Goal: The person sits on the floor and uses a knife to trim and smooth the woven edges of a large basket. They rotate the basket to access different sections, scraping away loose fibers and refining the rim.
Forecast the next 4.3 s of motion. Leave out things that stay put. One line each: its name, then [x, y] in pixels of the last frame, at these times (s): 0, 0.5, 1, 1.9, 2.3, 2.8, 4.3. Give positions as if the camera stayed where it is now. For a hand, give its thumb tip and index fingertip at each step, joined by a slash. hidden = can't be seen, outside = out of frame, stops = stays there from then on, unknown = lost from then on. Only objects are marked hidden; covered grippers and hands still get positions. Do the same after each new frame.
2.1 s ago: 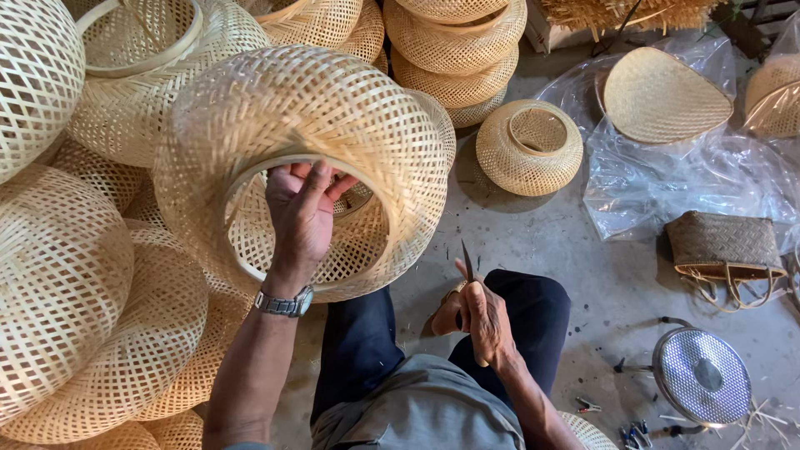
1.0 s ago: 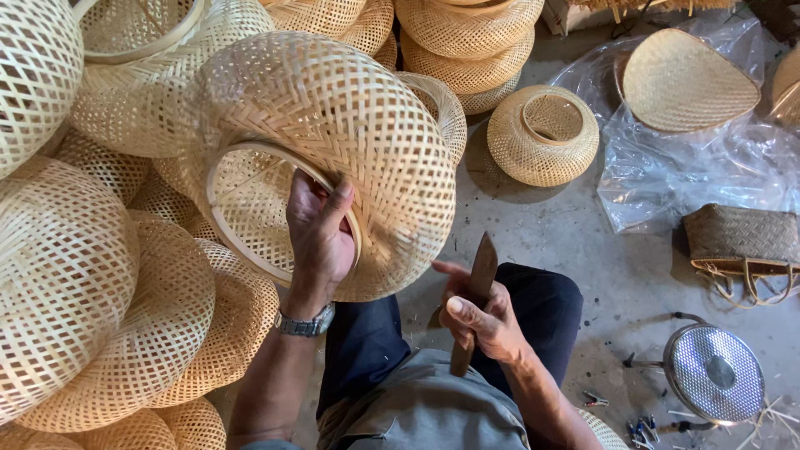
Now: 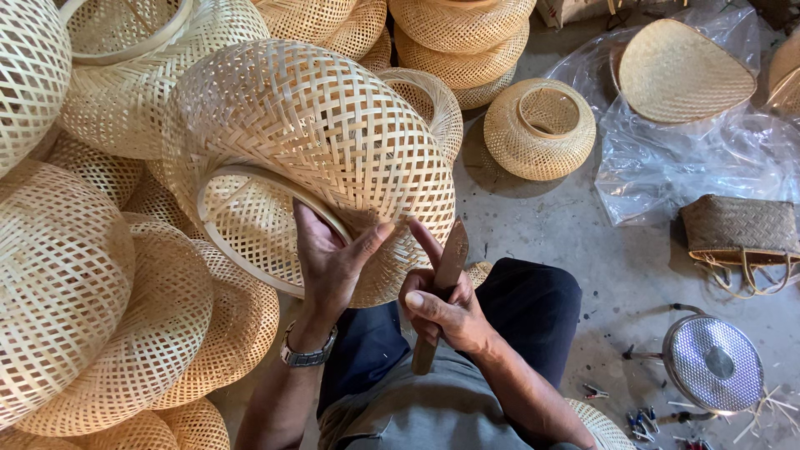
large woven bamboo basket: [309, 172] [308, 172] [316, 172] [328, 170] [338, 167] [348, 166] [357, 162]
knife with wooden handle: [440, 296] [441, 293] [454, 276] [463, 279] [484, 248] [493, 246] [504, 222]
left hand: [382, 225]/[330, 175] [377, 223]/[323, 175] [377, 231]/[316, 171] [371, 232]/[328, 173] [348, 209]/[324, 151] [353, 215]/[328, 149] [351, 193]/[370, 167]
right hand: [411, 295]/[416, 220] [417, 295]/[409, 232] [429, 282]/[423, 205] [433, 282]/[419, 233] [447, 251]/[448, 229] [450, 240]/[451, 217] [472, 225]/[483, 168]

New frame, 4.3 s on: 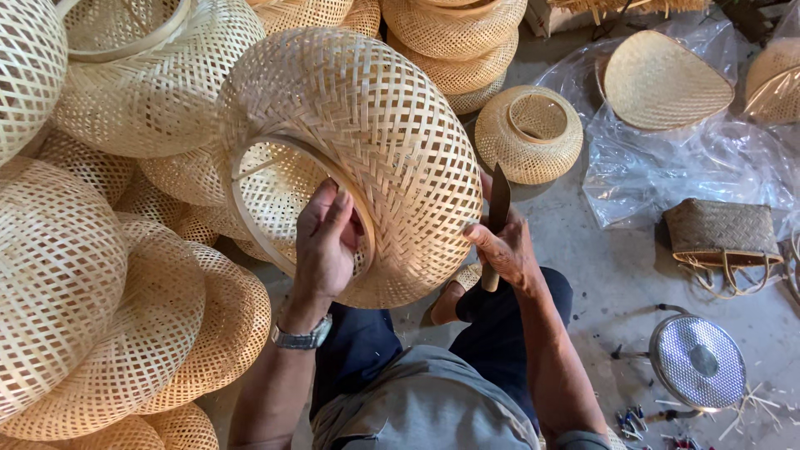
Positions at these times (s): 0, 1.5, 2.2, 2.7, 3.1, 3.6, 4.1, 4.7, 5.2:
large woven bamboo basket: [350, 167] [283, 190] [281, 192] [280, 194] [283, 192] [281, 188] [283, 183] [298, 177] [299, 179]
knife with wooden handle: [495, 228] [439, 252] [458, 270] [435, 250] [435, 253] [476, 287] [487, 292] [422, 259] [427, 251]
left hand: [344, 198]/[363, 172] [361, 227]/[345, 206] [356, 226]/[340, 216] [355, 230]/[339, 213] [356, 226]/[337, 209] [339, 221]/[326, 208] [308, 209]/[296, 186] [323, 211]/[313, 188] [342, 211]/[328, 188]
right hand: [465, 230]/[474, 174] [422, 247]/[441, 191] [447, 218]/[455, 173] [412, 238]/[426, 181] [411, 229]/[415, 185] [466, 242]/[470, 209] [480, 237]/[488, 204] [404, 262]/[425, 195] [411, 251]/[437, 187]

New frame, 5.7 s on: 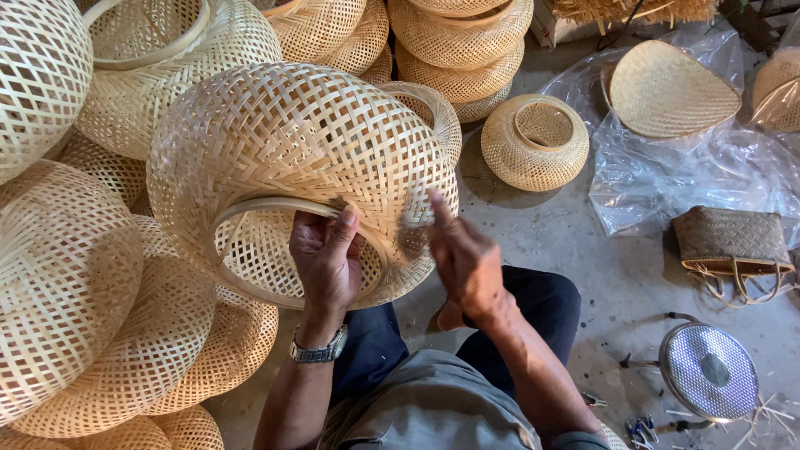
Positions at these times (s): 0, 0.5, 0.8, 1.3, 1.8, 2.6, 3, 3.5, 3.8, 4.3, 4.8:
knife with wooden handle: [450, 262] [458, 268] [439, 257] [452, 259] [465, 282] [439, 272] [463, 278] [434, 271] [433, 252] [435, 250] [440, 258]
left hand: [348, 214]/[337, 197] [347, 214]/[334, 194] [355, 219]/[342, 200] [355, 212]/[342, 194] [357, 214]/[341, 199] [374, 220]/[356, 205] [365, 218]/[359, 222] [365, 221]/[365, 226] [371, 222]/[374, 214] [377, 222]/[377, 213] [384, 219]/[385, 211]
right hand: [435, 231]/[441, 192] [444, 260]/[466, 204] [417, 256]/[437, 191] [429, 233]/[431, 193] [446, 263]/[463, 211] [410, 257]/[425, 198] [449, 225]/[451, 188] [412, 271]/[431, 212] [413, 255]/[438, 191] [414, 251]/[436, 186] [420, 249]/[419, 202]

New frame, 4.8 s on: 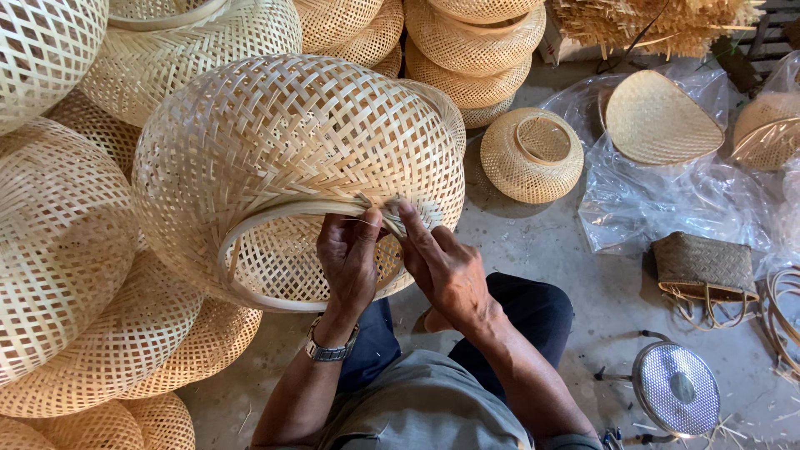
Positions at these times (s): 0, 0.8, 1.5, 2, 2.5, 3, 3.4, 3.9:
large woven bamboo basket: [299, 183] [310, 179] [320, 177] [323, 177] [318, 177] [302, 174] [285, 169] [287, 169]
knife with wooden handle: [422, 260] [444, 296] [436, 238] [439, 239] [529, 234] [488, 295] [468, 276] [442, 248]
left hand: [369, 216]/[372, 208] [382, 216]/[385, 204] [390, 209]/[394, 197] [392, 211]/[400, 196] [374, 208]/[376, 188] [333, 197]/[339, 173] [299, 185]/[307, 169] [328, 196]/[289, 155]
right hand: [403, 249]/[407, 202] [426, 237]/[408, 205] [417, 246]/[426, 180] [411, 241]/[409, 193] [541, 189]/[567, 154] [468, 249]/[468, 257] [442, 243]/[451, 223] [412, 233]/[419, 210]

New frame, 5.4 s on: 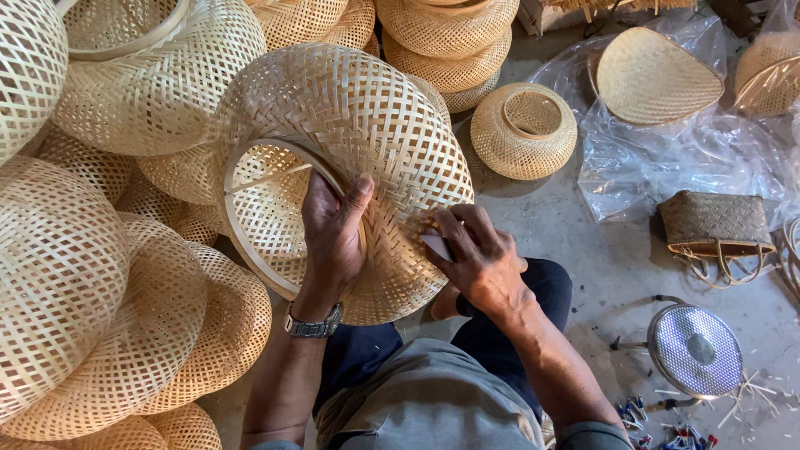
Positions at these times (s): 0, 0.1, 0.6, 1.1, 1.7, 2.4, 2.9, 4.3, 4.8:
large woven bamboo basket: [342, 183] [341, 183] [345, 155] [348, 146] [364, 148] [371, 157] [365, 152] [364, 156] [370, 162]
knife with wooden handle: [460, 254] [459, 254] [488, 305] [464, 309] [467, 263] [461, 268] [489, 250] [485, 251] [468, 251]
left hand: [364, 182]/[356, 149] [362, 185]/[354, 151] [331, 160]/[326, 135] [296, 140]/[301, 108] [308, 150]/[320, 117] [334, 168]/[337, 129] [343, 188]/[338, 135] [356, 208]/[345, 158] [353, 202]/[348, 156]
right hand: [424, 248]/[436, 212] [424, 246]/[435, 211] [484, 255]/[472, 251] [460, 263]/[445, 262] [434, 241]/[441, 220] [432, 248]/[441, 227] [446, 244]/[448, 224] [434, 258]/[448, 210] [425, 269]/[431, 216]

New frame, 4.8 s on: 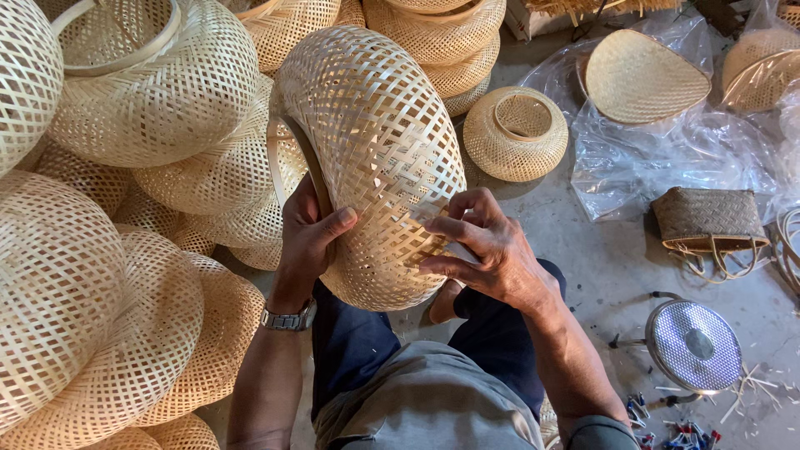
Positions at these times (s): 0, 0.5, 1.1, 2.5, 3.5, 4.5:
large woven bamboo basket: [368, 169] [368, 170] [377, 173] [363, 160] [365, 161] [384, 172]
knife with wooden handle: [468, 255] [476, 254] [477, 244] [472, 263] [495, 245] [481, 232]
left hand: [351, 209]/[345, 164] [349, 209]/[345, 160] [358, 212]/[354, 162] [352, 216]/[343, 161] [292, 181]/[336, 179] [367, 164]/[374, 151]
right hand: [425, 274]/[430, 221] [430, 272]/[437, 220] [433, 270]/[436, 218] [434, 265]/[432, 222] [442, 254]/[476, 166] [439, 265]/[449, 207]

